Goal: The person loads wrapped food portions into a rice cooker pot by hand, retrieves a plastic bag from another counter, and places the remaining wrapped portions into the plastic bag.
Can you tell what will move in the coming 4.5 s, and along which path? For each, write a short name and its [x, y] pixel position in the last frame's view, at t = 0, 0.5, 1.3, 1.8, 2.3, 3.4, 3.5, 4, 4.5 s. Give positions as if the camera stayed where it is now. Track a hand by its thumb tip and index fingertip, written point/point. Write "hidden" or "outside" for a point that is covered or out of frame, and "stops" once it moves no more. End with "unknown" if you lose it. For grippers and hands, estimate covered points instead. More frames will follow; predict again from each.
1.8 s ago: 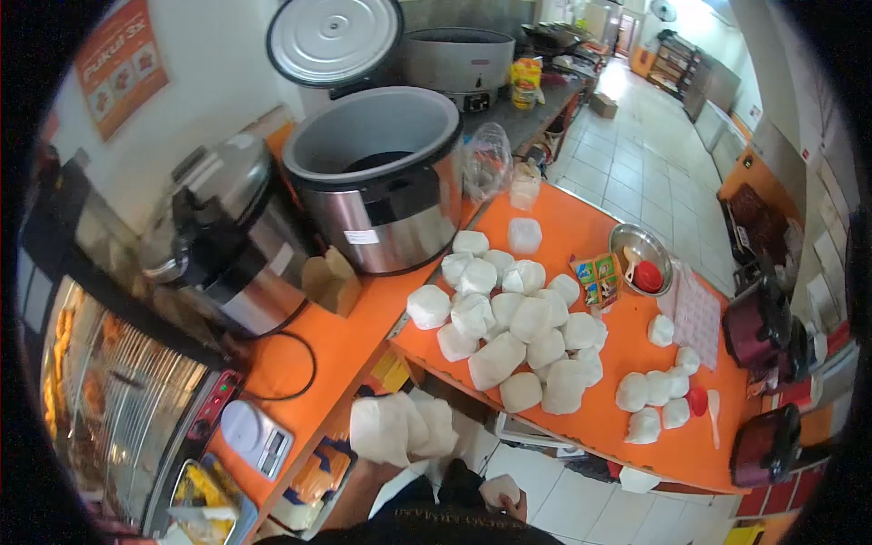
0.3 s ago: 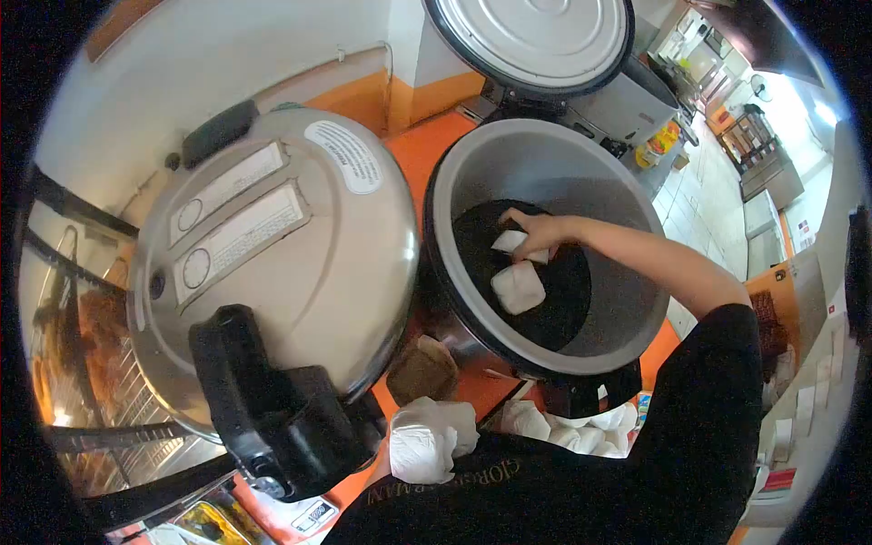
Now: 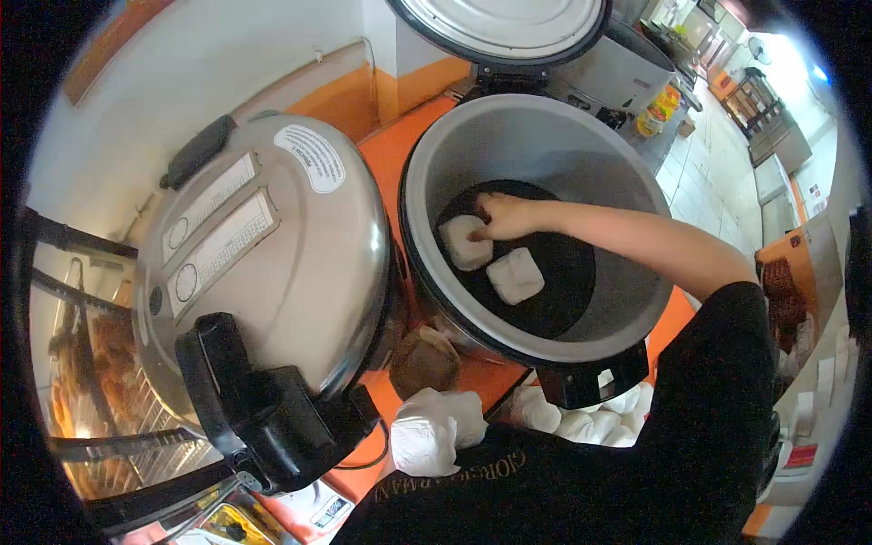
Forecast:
white wrapped food portion: [515, 275] [529, 230] [494, 219] [473, 210] stops
white wrapped food portion: hidden hidden hidden hidden [507, 352] [518, 211] [518, 211] [518, 211] [509, 193]
white wrapped food portion: hidden hidden hidden hidden hidden [498, 488] [515, 352] [568, 245] [565, 225]
white wrapped food portion: hidden hidden hidden hidden hidden hidden [505, 444] [475, 449] hidden
right hand: [477, 249]/[482, 210] [539, 246]/[529, 214] [482, 236]/[489, 190] [474, 208]/[481, 198] [520, 385]/[475, 325] [520, 476]/[470, 424] [532, 379]/[495, 305] [542, 239]/[554, 212] [516, 219]/[529, 191]

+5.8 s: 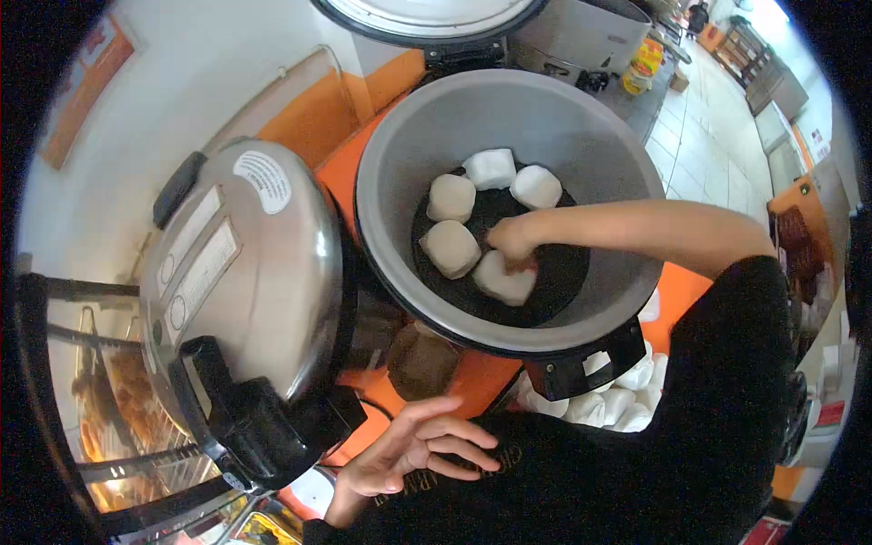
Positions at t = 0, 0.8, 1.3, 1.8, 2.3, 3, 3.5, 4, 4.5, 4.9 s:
white wrapped food portion: [505, 277] [471, 287] stops
white wrapped food portion: hidden [597, 420] [633, 493] [652, 204] [512, 277] [522, 293] stops
white wrapped food portion: hidden hidden hidden [652, 438] [633, 422] [714, 346] [558, 259] [552, 265] [562, 270] [562, 270]
white wrapped food portion: hidden hidden hidden [599, 374] [599, 374] [599, 374] [599, 374] [602, 376] [724, 285] [629, 177]
left hand: [389, 478]/[456, 388] [547, 439]/[552, 420] [636, 499]/[652, 424] [659, 220]/[637, 155] [531, 277]/[503, 244] [555, 271]/[520, 252] [582, 247]/[563, 233] [552, 248]/[559, 239] [730, 232]/[705, 216] [633, 158]/[612, 162]
right hand: [505, 279]/[511, 258] [571, 431]/[593, 400] [637, 472]/[669, 457] [671, 389]/[687, 370] [620, 443]/[646, 401] [680, 371]/[733, 309] [654, 347]/[675, 315] [589, 384]/[605, 347] [700, 316]/[743, 266] [697, 349]/[726, 319]

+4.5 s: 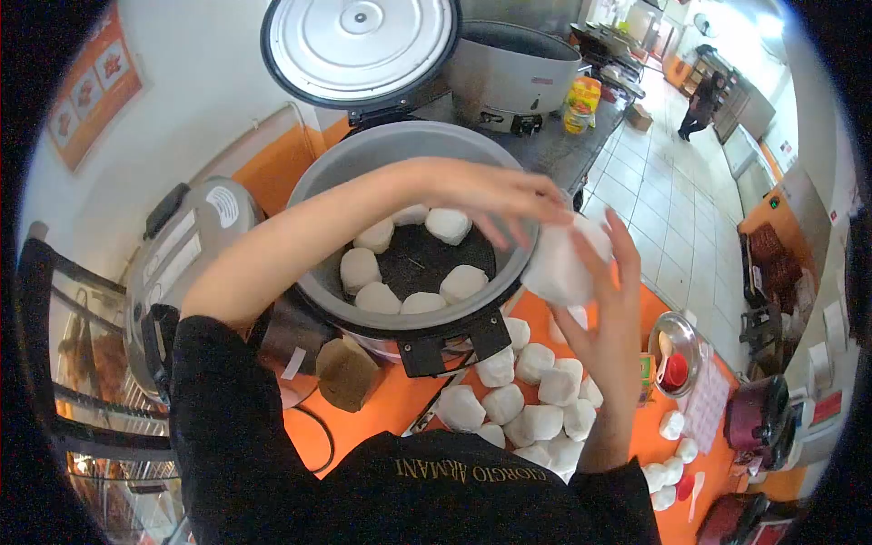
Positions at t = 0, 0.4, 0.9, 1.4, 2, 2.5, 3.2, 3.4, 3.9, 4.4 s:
white wrapped food portion: [565, 259] [496, 193] [477, 251] stops
white wrapped food portion: hidden hidden hidden [610, 442] [550, 428] [421, 446] [389, 403] [372, 400] [311, 343] [418, 239]
white wrapped food portion: hidden hidden hidden [571, 390] [571, 390] [557, 377] [399, 266] stops
left hand: [559, 208]/[555, 207] [499, 176]/[493, 185] [467, 242]/[475, 222] [484, 184]/[475, 169] [499, 450]/[511, 431] [408, 456]/[422, 410] [380, 398]/[387, 375] [356, 397]/[371, 372] [249, 433]/[314, 339] [279, 430]/[321, 356]
right hand: [558, 299]/[589, 239] [576, 337]/[596, 300] [594, 409]/[607, 390] [627, 442]/[638, 428] [557, 437]/[584, 398] [550, 384]/[573, 356] [405, 268]/[398, 253] [400, 268]/[398, 268] [335, 361]/[300, 305] [425, 236]/[419, 216]

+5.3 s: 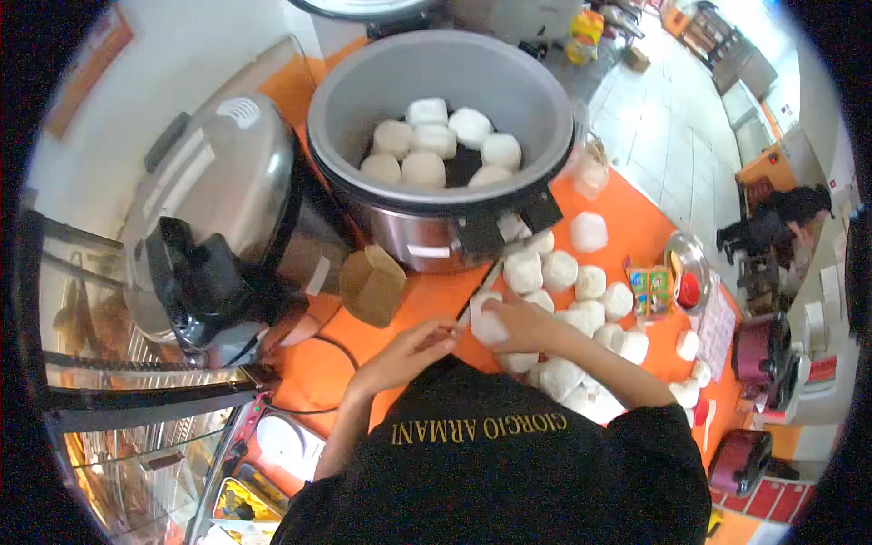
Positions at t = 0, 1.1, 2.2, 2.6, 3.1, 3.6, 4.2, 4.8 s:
white wrapped food portion: [490, 320] [464, 172] [462, 160] [462, 160] [462, 160] [462, 160] [462, 160] hidden
white wrapped food portion: hidden hidden [538, 334] [438, 348] [423, 329] [428, 324] [424, 353] [407, 158]
white wrapped food portion: hidden hidden [571, 376] [552, 376] [529, 166] [373, 156] stops
left hand: [451, 342]/[460, 329] [440, 351]/[444, 340] [490, 327]/[490, 308] [431, 340]/[439, 330] [409, 322]/[425, 312] [422, 320]/[420, 298] [332, 296]/[418, 268] [376, 325]/[425, 278]
right hand: [496, 339]/[485, 300] [453, 192]/[468, 160] [560, 353]/[574, 307] [568, 371]/[564, 347] [529, 214]/[521, 99] [379, 175]/[395, 162] [425, 359]/[401, 314] [414, 183]/[396, 144]

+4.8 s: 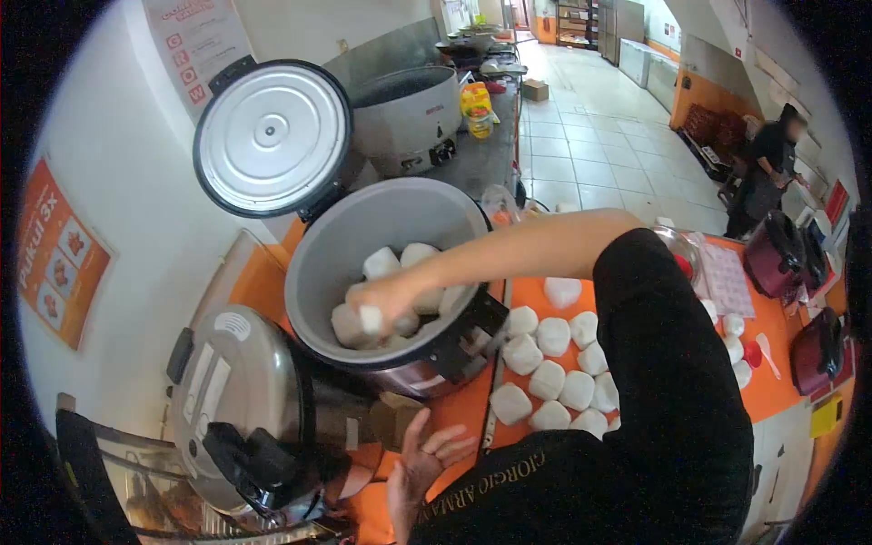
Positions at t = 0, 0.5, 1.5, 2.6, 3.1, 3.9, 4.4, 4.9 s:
white wrapped food portion: [373, 317] [369, 348] hidden hidden hidden hidden hidden hidden
white wrapped food portion: hidden hidden hidden [687, 422] [687, 422] [687, 422] [677, 416] [662, 409]
left hand: [396, 456]/[424, 407] [426, 421]/[453, 398] outside unknown
right hand: [387, 336]/[361, 309] [384, 352]/[360, 344] [650, 401]/[636, 397] [679, 503]/[663, 501] [699, 497]/[681, 498] [693, 520]/[693, 517] [675, 507]/[674, 504] [686, 496]/[685, 492]

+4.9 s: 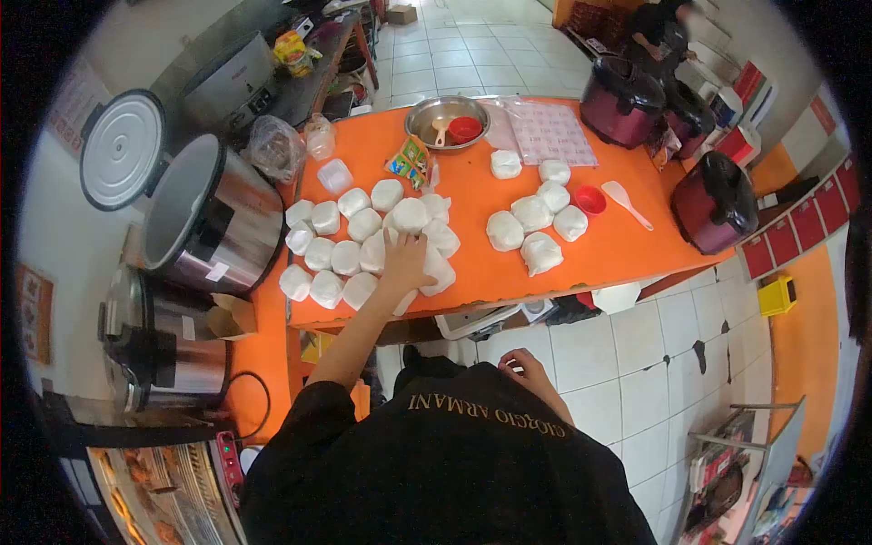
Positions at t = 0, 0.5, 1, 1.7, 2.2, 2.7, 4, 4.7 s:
white wrapped food portion: [417, 259] [515, 372] [530, 360] [519, 347] [538, 370] [516, 354] [278, 284] [277, 279]
white wrapped food portion: [377, 251] [377, 251] [390, 239] [543, 359] [557, 380] [538, 360] hidden hidden
white wrapped food portion: [410, 215] [410, 215] [410, 215] [410, 215] [406, 218] [398, 285] [269, 237] [181, 204]
left hand: [431, 278]/[422, 231] [511, 357]/[519, 317] [405, 251]/[386, 218] [495, 314]/[505, 307] [422, 230]/[422, 193] [379, 266]/[423, 263] [266, 285]/[289, 277] [276, 286]/[293, 274]
right hand: [502, 364]/[503, 360] [523, 352]/[513, 343] [538, 354]/[529, 344] [572, 348]/[532, 331] [587, 374]/[553, 353] [565, 351]/[538, 337] [251, 234]/[266, 214] [171, 202]/[176, 193]

